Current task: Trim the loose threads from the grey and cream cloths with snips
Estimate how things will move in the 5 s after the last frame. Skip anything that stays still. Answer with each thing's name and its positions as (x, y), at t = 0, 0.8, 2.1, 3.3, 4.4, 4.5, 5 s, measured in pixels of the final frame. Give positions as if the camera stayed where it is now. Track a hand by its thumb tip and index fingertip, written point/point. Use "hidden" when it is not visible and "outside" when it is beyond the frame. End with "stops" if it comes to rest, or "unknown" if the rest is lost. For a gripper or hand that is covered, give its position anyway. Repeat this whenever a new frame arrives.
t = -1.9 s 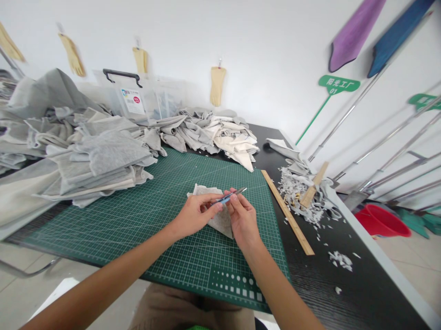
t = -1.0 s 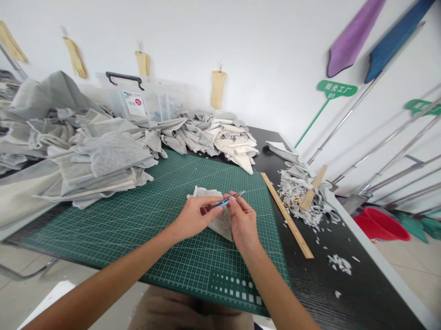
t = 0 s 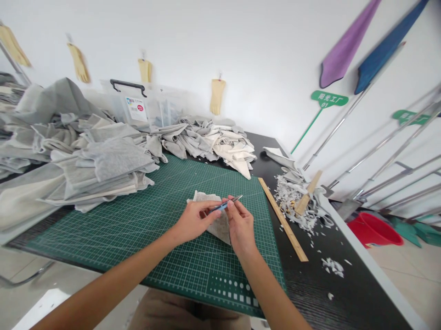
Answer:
blue thread snips: (225, 204) (227, 194) (226, 200) (227, 202) (228, 202) (229, 202) (224, 203)
left hand: (220, 211)/(226, 202) (224, 201)/(228, 193) (224, 207)/(229, 198) (223, 208)/(229, 199) (223, 208)/(230, 200) (223, 208)/(230, 200) (219, 209)/(226, 202)
right hand: (231, 203)/(230, 196) (234, 192)/(234, 187) (232, 199)/(232, 194) (232, 199)/(232, 194) (233, 199)/(232, 194) (234, 200)/(233, 195) (229, 200)/(229, 197)

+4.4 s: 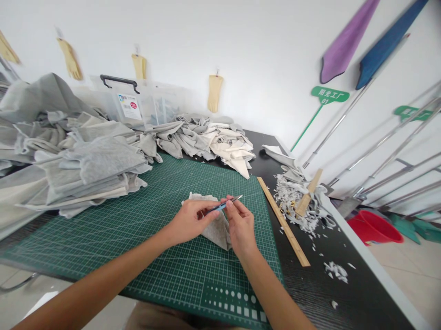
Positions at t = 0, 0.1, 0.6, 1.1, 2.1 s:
blue thread snips: (224, 205) (225, 206) (220, 207) (220, 219) (181, 224)
left hand: (218, 212)/(226, 203) (218, 213)/(226, 204) (214, 214)/(221, 205) (214, 229)/(223, 216) (183, 234)/(190, 214)
right hand: (229, 202)/(228, 197) (230, 203)/(229, 198) (225, 204)/(224, 200) (226, 218)/(225, 212) (195, 231)/(196, 210)

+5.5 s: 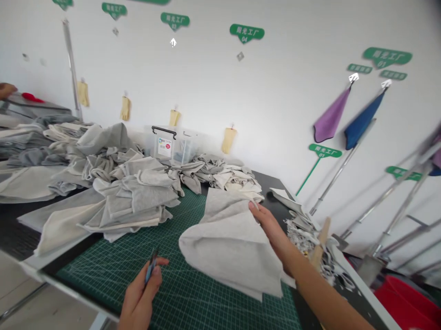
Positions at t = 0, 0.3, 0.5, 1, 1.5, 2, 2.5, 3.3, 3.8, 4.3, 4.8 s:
blue thread snips: (151, 267) (167, 271) (178, 274) (248, 264) (251, 250) (246, 255) stops
large grey cloth: (231, 246) (231, 294) (229, 297) stops
right hand: (249, 204)/(240, 202) (256, 255)/(255, 251) (276, 257)/(273, 250) (257, 270)/(250, 259) (258, 246)/(252, 244) (249, 252)/(244, 247) stops

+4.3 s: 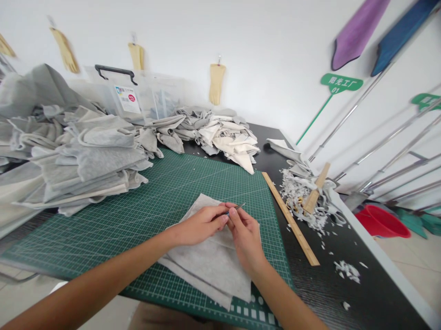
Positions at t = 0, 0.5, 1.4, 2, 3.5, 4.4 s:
left hand: (231, 217)/(230, 226) (232, 217)/(237, 221) (230, 217)/(236, 222) (230, 216)/(235, 225) (231, 217)/(239, 219) (231, 217)/(240, 215)

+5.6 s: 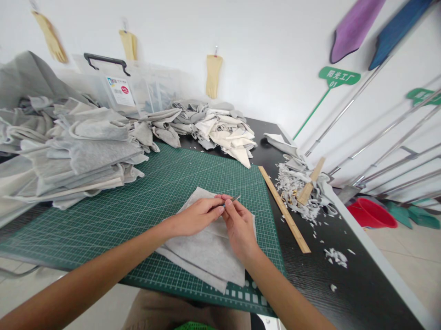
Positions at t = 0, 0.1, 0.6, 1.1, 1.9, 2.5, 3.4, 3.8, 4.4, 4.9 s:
blue thread snips: (225, 204) (225, 205) (225, 205) (224, 205) (225, 205) (225, 206) (232, 220) (220, 231) (229, 233) (216, 232)
left hand: (227, 208)/(233, 210) (227, 208)/(234, 209) (227, 208)/(232, 213) (226, 208)/(231, 215) (226, 209)/(229, 217) (227, 208)/(227, 219) (235, 224)/(237, 233) (222, 236)/(220, 250) (231, 237)/(231, 251) (218, 236)/(218, 249)
right hand: (229, 201)/(223, 197) (229, 201)/(224, 197) (229, 200)/(224, 197) (229, 201)/(224, 197) (229, 201)/(224, 197) (229, 201)/(224, 197) (238, 215)/(232, 210) (225, 228)/(219, 222) (235, 229)/(229, 223) (221, 229)/(216, 223)

